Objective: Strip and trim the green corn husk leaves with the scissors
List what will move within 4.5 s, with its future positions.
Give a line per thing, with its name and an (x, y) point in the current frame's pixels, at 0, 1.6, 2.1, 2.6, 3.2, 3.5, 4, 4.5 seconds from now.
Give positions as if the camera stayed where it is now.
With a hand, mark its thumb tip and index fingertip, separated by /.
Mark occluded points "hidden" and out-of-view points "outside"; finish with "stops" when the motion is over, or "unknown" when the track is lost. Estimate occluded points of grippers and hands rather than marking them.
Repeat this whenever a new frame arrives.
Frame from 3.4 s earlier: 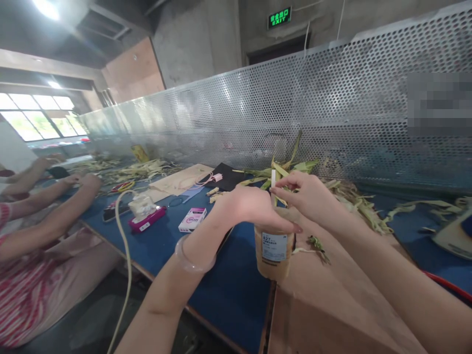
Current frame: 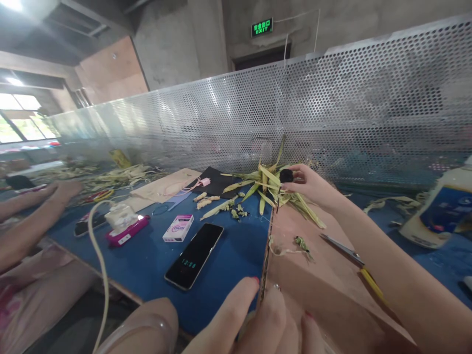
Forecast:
black thread spool: (286, 176) (279, 222) (279, 222) (279, 222) (307, 231) (322, 243) stops
right hand: (283, 185)/(286, 174) (283, 203)/(280, 197) (284, 204)/(281, 203) (279, 227)/(276, 217) (288, 210)/(287, 211) (298, 235)/(305, 230) (296, 223)/(297, 219) (300, 232)/(303, 226)

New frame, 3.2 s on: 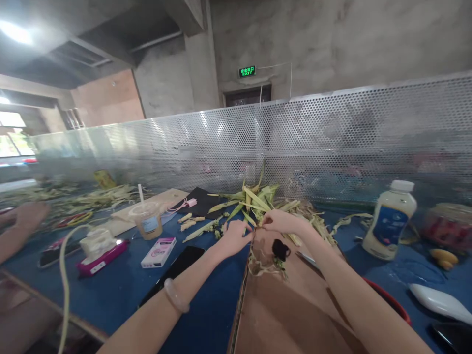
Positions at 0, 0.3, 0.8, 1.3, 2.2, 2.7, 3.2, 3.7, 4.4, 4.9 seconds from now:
black thread spool: (280, 249) (292, 260) stops
small green husk flower: (280, 265) (280, 265) (280, 265) (280, 265) (233, 232) hidden hidden hidden hidden hidden
left hand: (252, 234)/(251, 234) (235, 231)/(233, 228) (212, 232)/(210, 228) (211, 228)/(208, 225) (217, 229)/(218, 227) (217, 228)/(217, 229) (221, 229)/(219, 230) (221, 230)/(221, 229) (206, 211)/(208, 205) (176, 207)/(179, 203)
right hand: (266, 229)/(265, 231) (274, 254)/(281, 249) (274, 243)/(275, 238) (277, 251)/(280, 245) (231, 228)/(233, 225) (230, 249)/(232, 240) (260, 245)/(256, 249) (232, 222)/(226, 219) (250, 219)/(246, 216) (226, 219)/(222, 217)

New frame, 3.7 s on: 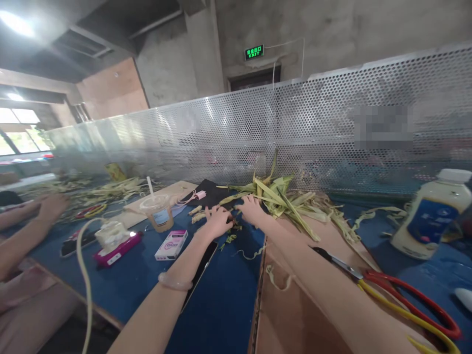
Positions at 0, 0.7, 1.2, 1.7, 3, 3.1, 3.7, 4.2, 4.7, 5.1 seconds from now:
broad green corn husk leaf: hidden hidden hidden hidden (260, 203) (258, 201) (249, 194) (247, 199) (246, 201) (256, 194)
left hand: (232, 222)/(231, 221) (216, 204)/(218, 197) (186, 199)/(188, 195) (197, 202)/(198, 199) unknown
right hand: (243, 214)/(237, 211) (263, 211)/(258, 208) (237, 211)/(232, 209) (232, 211)/(233, 208) (267, 210)/(263, 206) (268, 203)/(265, 200) (275, 216)/(266, 208) (266, 220)/(261, 213) (266, 220)/(261, 216) (266, 223)/(265, 223)

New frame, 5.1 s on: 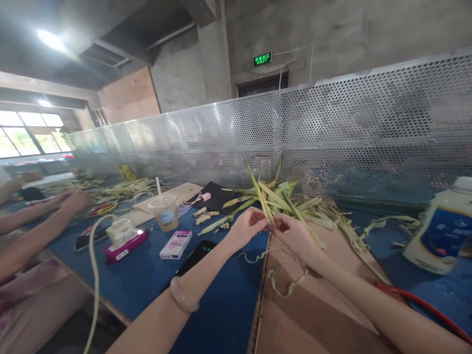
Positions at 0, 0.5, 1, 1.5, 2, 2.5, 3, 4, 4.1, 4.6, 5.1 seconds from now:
broad green corn husk leaf: (260, 198) (260, 209) (260, 214) (244, 208) (244, 204) (268, 216) (268, 219) (273, 215) (274, 216) (276, 222) (280, 222)
narrow corn husk strip: hidden hidden hidden hidden (273, 203) (295, 191) (302, 153) hidden hidden hidden hidden
left hand: (268, 220)/(265, 219) (267, 221)/(267, 222) (264, 226)/(265, 229) (247, 216)/(250, 215) (247, 214)/(247, 210) (271, 224)/(271, 216) (264, 215)/(267, 213) (285, 235)/(286, 225) (286, 237)/(287, 226) (281, 241)/(287, 231) (279, 249)/(287, 238)

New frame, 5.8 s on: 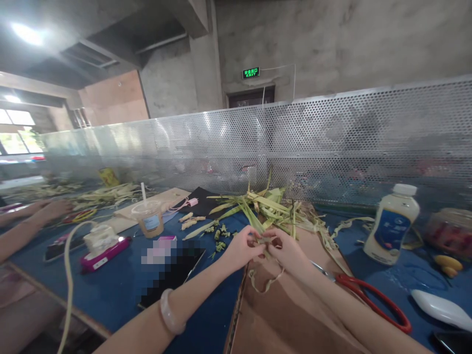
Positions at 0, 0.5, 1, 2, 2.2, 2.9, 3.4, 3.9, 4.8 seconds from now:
scissors with red and yellow handles: (343, 282) (343, 282) (343, 282) (343, 282) (343, 282) (344, 289) (304, 259) (275, 273) (274, 279)
broad green corn husk leaf: (258, 227) (259, 224) (255, 219) (254, 229) (256, 230) (250, 224) (241, 214) stops
left hand: (267, 246)/(260, 240) (257, 248)/(259, 231) (256, 242)/(263, 229) (264, 241)/(265, 228) (267, 244)/(267, 228) (258, 232)/(257, 218) (253, 224)/(247, 208) (258, 229)/(249, 211) (261, 232)/(251, 211)
right hand: (270, 246)/(263, 238) (271, 246)/(258, 233) (269, 248)/(260, 227) (270, 239)/(273, 228) (276, 243)/(276, 223) (354, 299)/(357, 298) (296, 258)/(297, 259) (268, 273)/(274, 280) (268, 278)/(272, 285)

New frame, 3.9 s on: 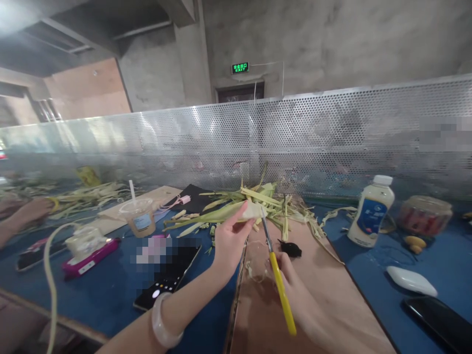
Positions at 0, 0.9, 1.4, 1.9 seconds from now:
scissors with red and yellow handles: (274, 260) (273, 266) (276, 268) (303, 300)
broad green corn husk leaf: (240, 210) (237, 211) (225, 201) (172, 181)
left hand: (255, 221)/(245, 205) (257, 224)/(247, 205) (245, 212)/(234, 193) (196, 186)/(184, 172)
right hand: (265, 262)/(271, 269) (265, 267)/(268, 273) (269, 268)/(272, 274) (314, 309)/(312, 305)

